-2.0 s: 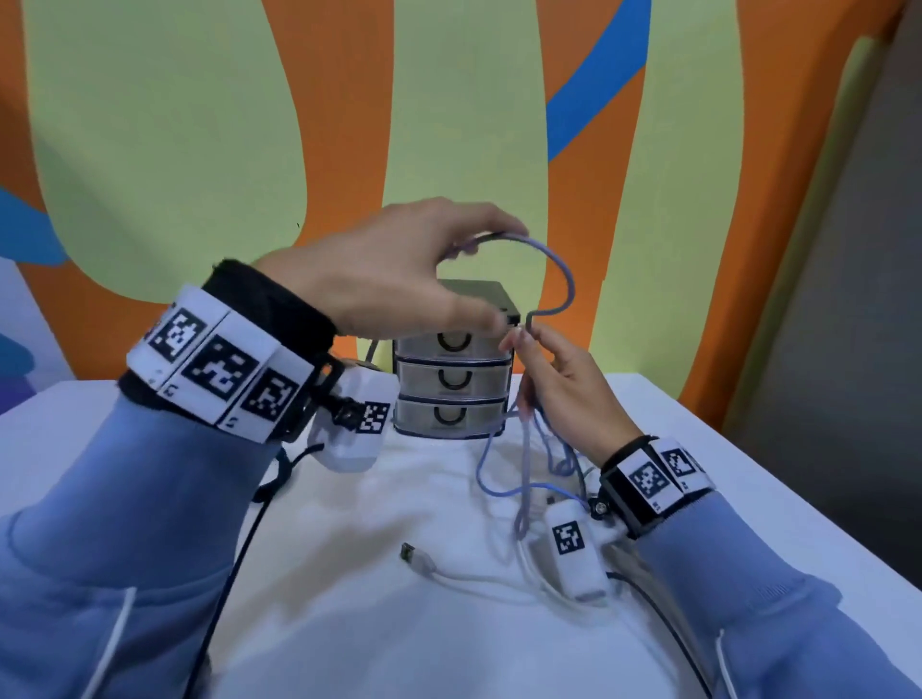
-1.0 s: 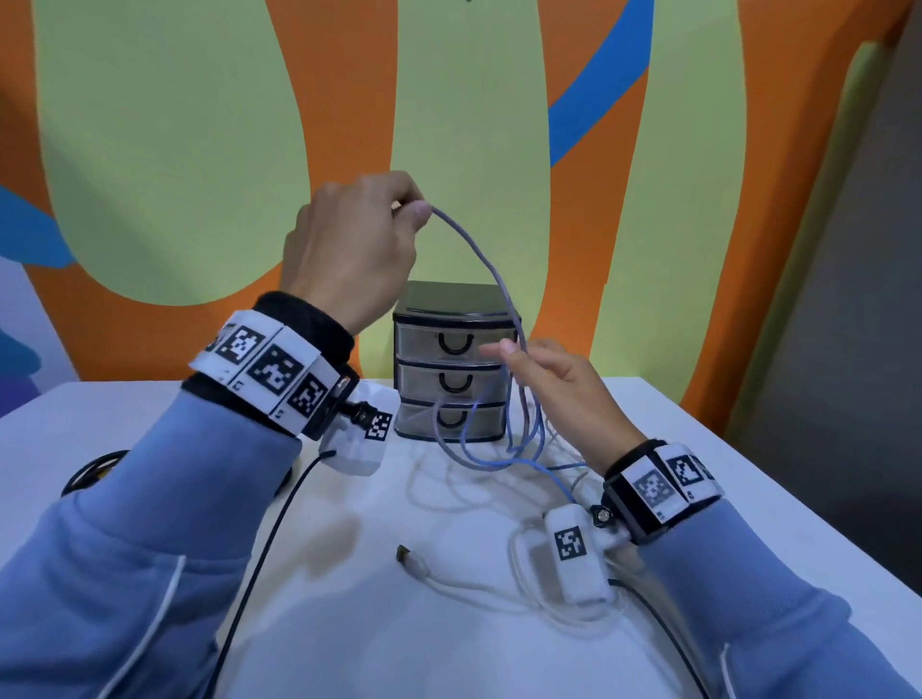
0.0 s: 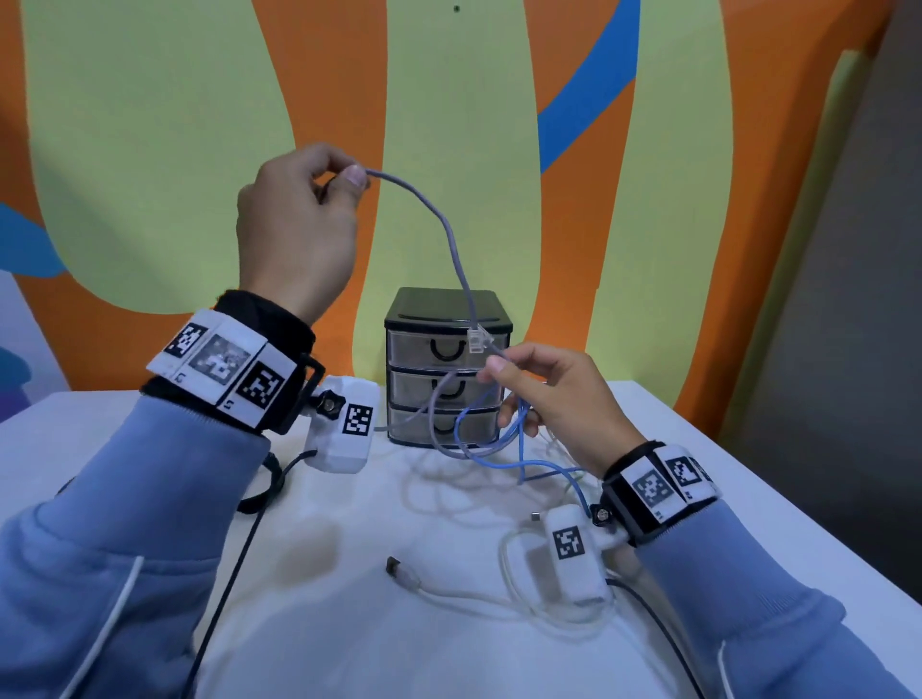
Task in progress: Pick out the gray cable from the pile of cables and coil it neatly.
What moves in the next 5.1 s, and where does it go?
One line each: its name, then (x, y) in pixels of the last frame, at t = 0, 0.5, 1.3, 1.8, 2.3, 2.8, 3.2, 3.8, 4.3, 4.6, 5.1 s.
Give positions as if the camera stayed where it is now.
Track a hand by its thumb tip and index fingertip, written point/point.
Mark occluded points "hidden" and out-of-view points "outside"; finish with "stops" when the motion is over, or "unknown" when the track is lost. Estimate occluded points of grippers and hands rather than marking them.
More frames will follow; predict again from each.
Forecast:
gray cable: (449, 238) (419, 157) (460, 347) (425, 289) (421, 290) (439, 328) (413, 339) (452, 384) (485, 383) (491, 403) (461, 496)
thin blue cable: (511, 447) (530, 451) (527, 434) (512, 396) (514, 405) (539, 421) (523, 451) stops
left hand: (352, 166)/(365, 181) (319, 139)/(337, 159) (458, 337)/(451, 344) (424, 269)/(412, 298) (399, 272)/(394, 303) (475, 301)/(440, 313) (440, 334)/(398, 334) (476, 335)/(424, 362) (462, 371)/(462, 323) (467, 336)/(481, 288) (485, 321)/(488, 321)
right hand: (493, 363)/(494, 377) (516, 364)/(510, 379) (491, 360)/(513, 336) (559, 369)/(546, 362) (515, 353)/(510, 385) (543, 379)/(546, 405) (522, 310)/(524, 315) (505, 319)/(486, 341) (550, 285)/(499, 279) (538, 321)/(537, 338) (501, 316)/(485, 355)

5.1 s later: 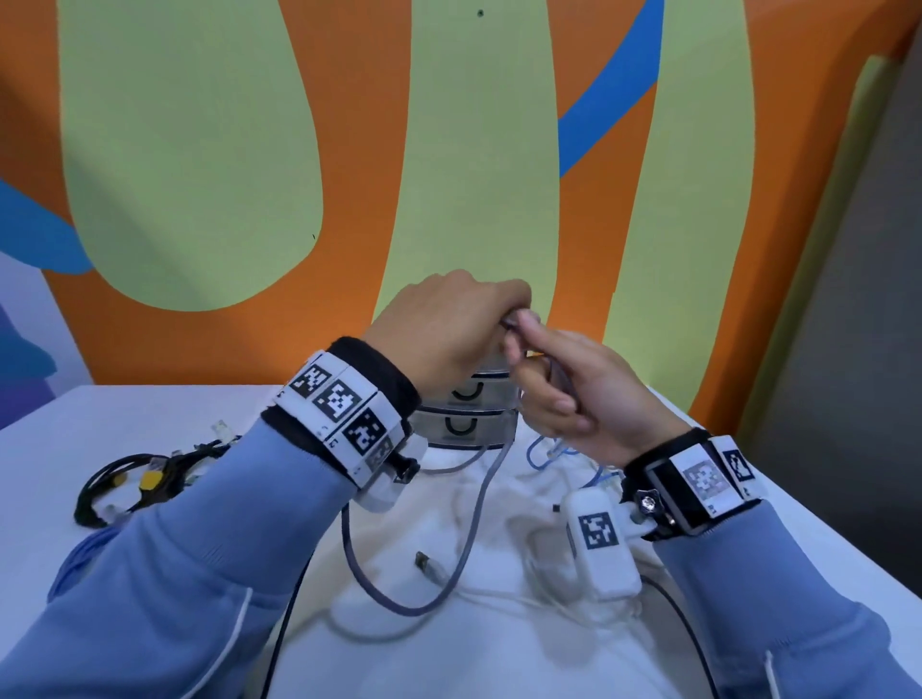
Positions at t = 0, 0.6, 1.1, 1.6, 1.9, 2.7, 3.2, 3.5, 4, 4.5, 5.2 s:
gray cable: (483, 497) (566, 369) (532, 402) (522, 351) (576, 326) (549, 356) (518, 392) (505, 378) (516, 335) (538, 344) (539, 344)
left hand: (507, 323)/(510, 323) (502, 398)/(499, 382) (522, 281)/(490, 309) (506, 341)/(497, 346) (564, 447)/(556, 413) (538, 317)/(538, 316) (547, 294)/(510, 336) (543, 285)/(501, 328) (497, 287)/(498, 303) (524, 363)/(545, 288) (543, 314)/(545, 314)
right hand: (525, 319)/(509, 357) (602, 277)/(564, 255) (542, 310)/(508, 327) (572, 285)/(524, 272) (597, 290)/(583, 271) (535, 327)/(506, 325) (564, 297)/(583, 341) (552, 293)/(549, 330) (568, 286)/(562, 323) (573, 304)/(566, 338) (568, 299)/(557, 329)

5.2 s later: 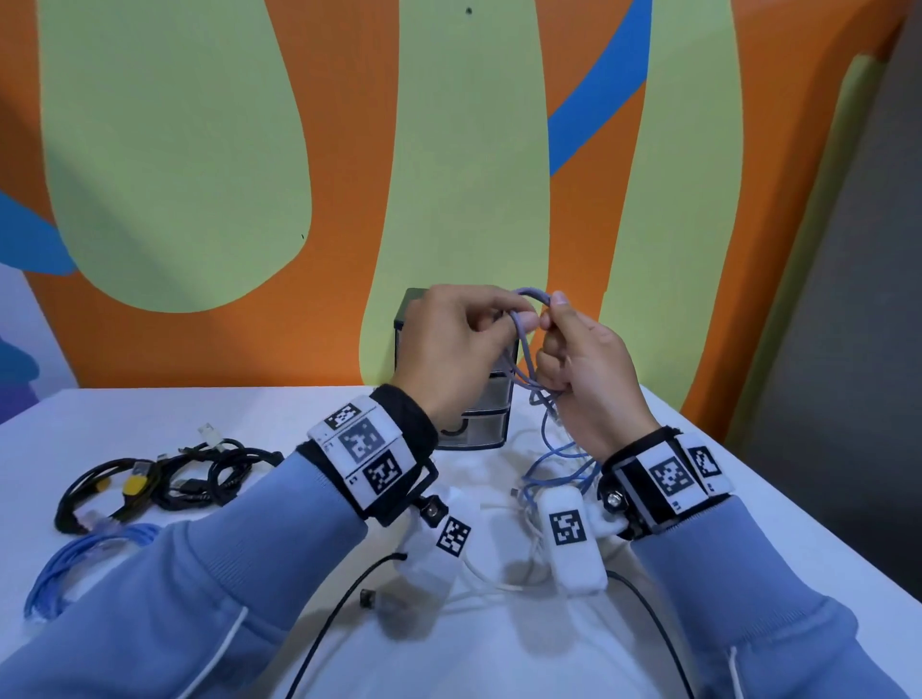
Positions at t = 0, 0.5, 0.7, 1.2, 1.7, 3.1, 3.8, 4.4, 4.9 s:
gray cable: (529, 343) (518, 334) (539, 325) (506, 350) (530, 324) (529, 334) (534, 351) (533, 357) (536, 361)
left hand: (532, 312)/(534, 312) (495, 301)/(502, 291) (525, 319)/(536, 283) (502, 299)/(500, 264) (482, 294)/(487, 284) (493, 334)/(523, 326) (533, 355)/(518, 357) (528, 364)/(510, 372) (522, 345)/(507, 371)
right hand: (558, 297)/(547, 328) (560, 293)/(530, 314) (581, 293)/(556, 310) (531, 315)/(514, 339) (589, 298)/(576, 322) (570, 295)/(554, 328) (553, 307)/(539, 346) (551, 306)/(538, 346) (545, 321)/(536, 354)

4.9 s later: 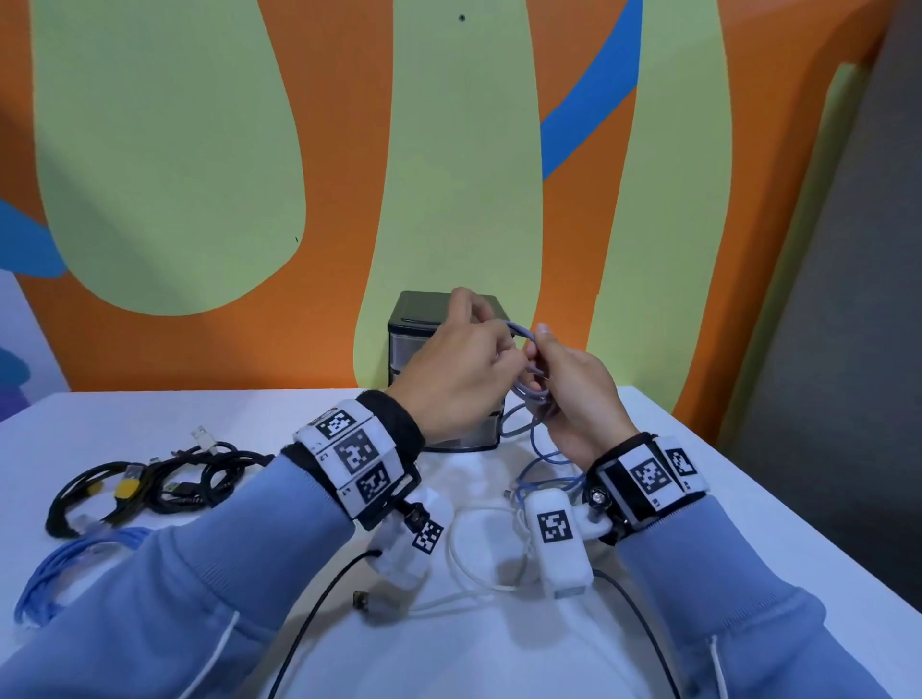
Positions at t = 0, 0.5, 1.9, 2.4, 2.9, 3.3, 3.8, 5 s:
gray cable: (527, 363) (538, 364) (502, 343) (548, 358) (513, 349) (493, 355) (463, 327) (431, 369)
left hand: (514, 348)/(498, 373) (521, 328)/(529, 345) (474, 272)/(483, 317) (498, 343)/(519, 360) (498, 392)/(523, 380) (495, 401)/(497, 320) (476, 375)/(463, 337) (421, 342)/(414, 327)
right hand: (537, 324)/(528, 357) (545, 330)/(526, 346) (532, 333)/(526, 348) (572, 318)/(532, 309) (531, 311)/(506, 303) (506, 316)/(480, 321) (515, 305)/(479, 314) (469, 345)/(445, 339)

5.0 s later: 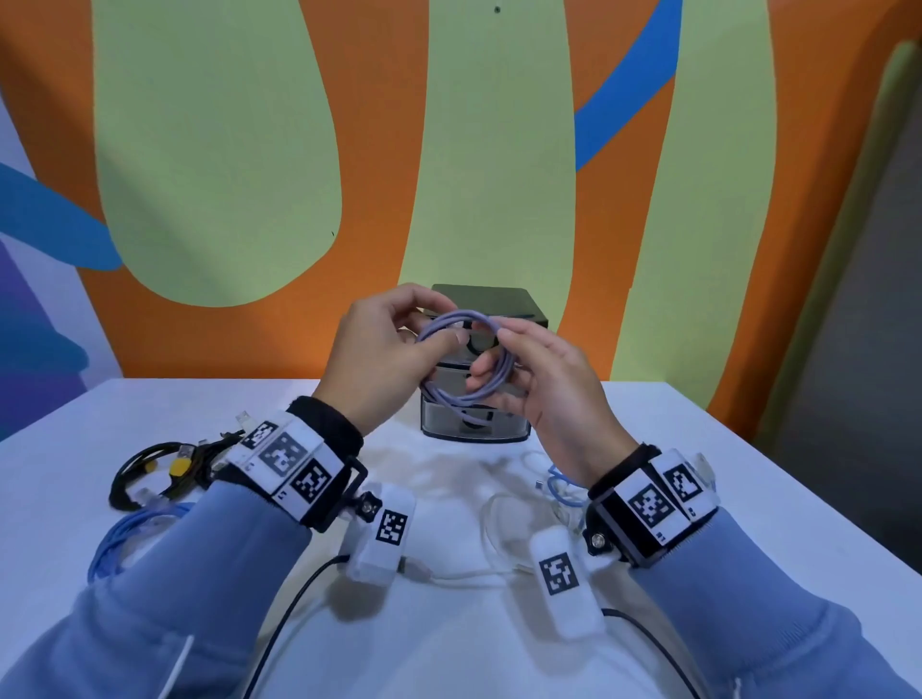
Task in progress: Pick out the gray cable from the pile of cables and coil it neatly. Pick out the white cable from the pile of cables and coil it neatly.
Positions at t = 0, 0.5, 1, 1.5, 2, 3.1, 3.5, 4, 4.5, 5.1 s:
gray cable: (467, 357) (467, 368) (450, 326) (473, 337) (459, 351) (470, 368) (424, 395) (343, 472) (358, 473) (358, 473)
white USB cable: (497, 555) (497, 555) (497, 555) (497, 555) (497, 555) (497, 555) (497, 555) (481, 528) (492, 421) (490, 398)
left hand: (458, 331)/(451, 317) (469, 332)/(468, 339) (419, 285)/(424, 303) (450, 297)/(459, 304) (444, 303)/(455, 316) (473, 341)/(469, 324) (401, 388)/(394, 373) (311, 461)/(306, 443) (464, 471)/(490, 417) (329, 332)/(347, 344)
right hand: (505, 334)/(481, 329) (499, 335)/(480, 344) (523, 324)/(534, 289) (511, 359)/(499, 333) (491, 352)/(479, 332) (497, 331)/(513, 333) (459, 379)/(474, 363) (482, 554)/(491, 558) (461, 439)/(467, 450) (499, 407)/(505, 357)

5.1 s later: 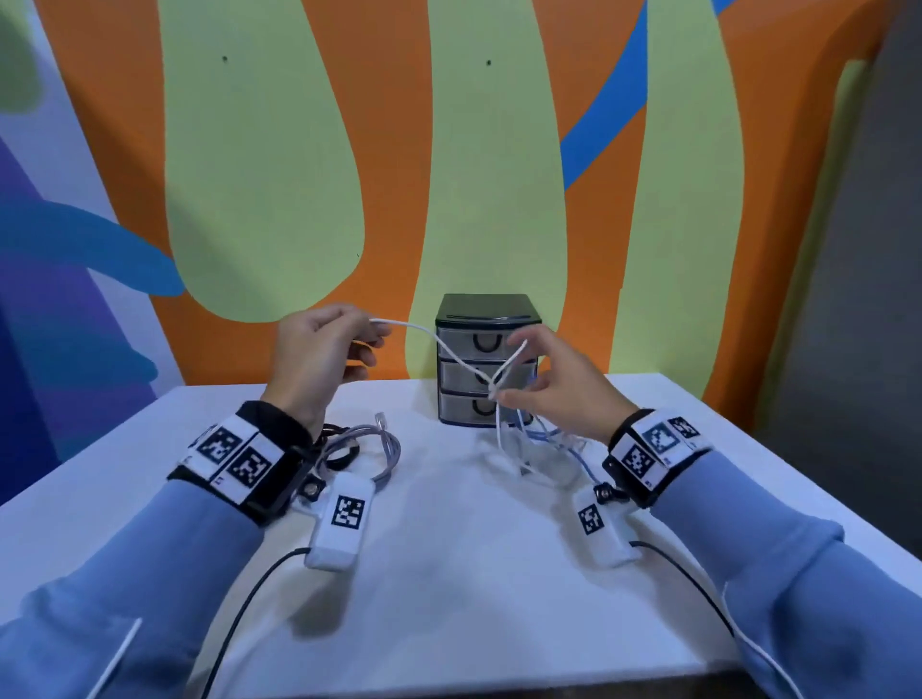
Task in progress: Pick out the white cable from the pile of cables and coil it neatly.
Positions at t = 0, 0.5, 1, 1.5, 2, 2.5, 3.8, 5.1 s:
white USB cable: (494, 386) (521, 406) (497, 381) (491, 391) (450, 403) (477, 405) (501, 408) (499, 406)
thin blue cable: (547, 437) (538, 419) (539, 413) (538, 425) (493, 427) (490, 429) (515, 422) (518, 421)
left hand: (364, 334)/(377, 344) (539, 383)/(519, 405) (451, 310)/(458, 336) (439, 304)/(432, 325) (415, 288)/(420, 306) (392, 260)/(404, 276) (504, 410)/(474, 407) (492, 376)/(487, 372)
right hand: (500, 391)/(503, 351) (499, 335)/(503, 352) (541, 331)/(544, 348) (565, 313)/(561, 320) (533, 331)/(535, 350) (476, 421)/(494, 422) (490, 393)/(479, 370) (503, 369)/(503, 389)

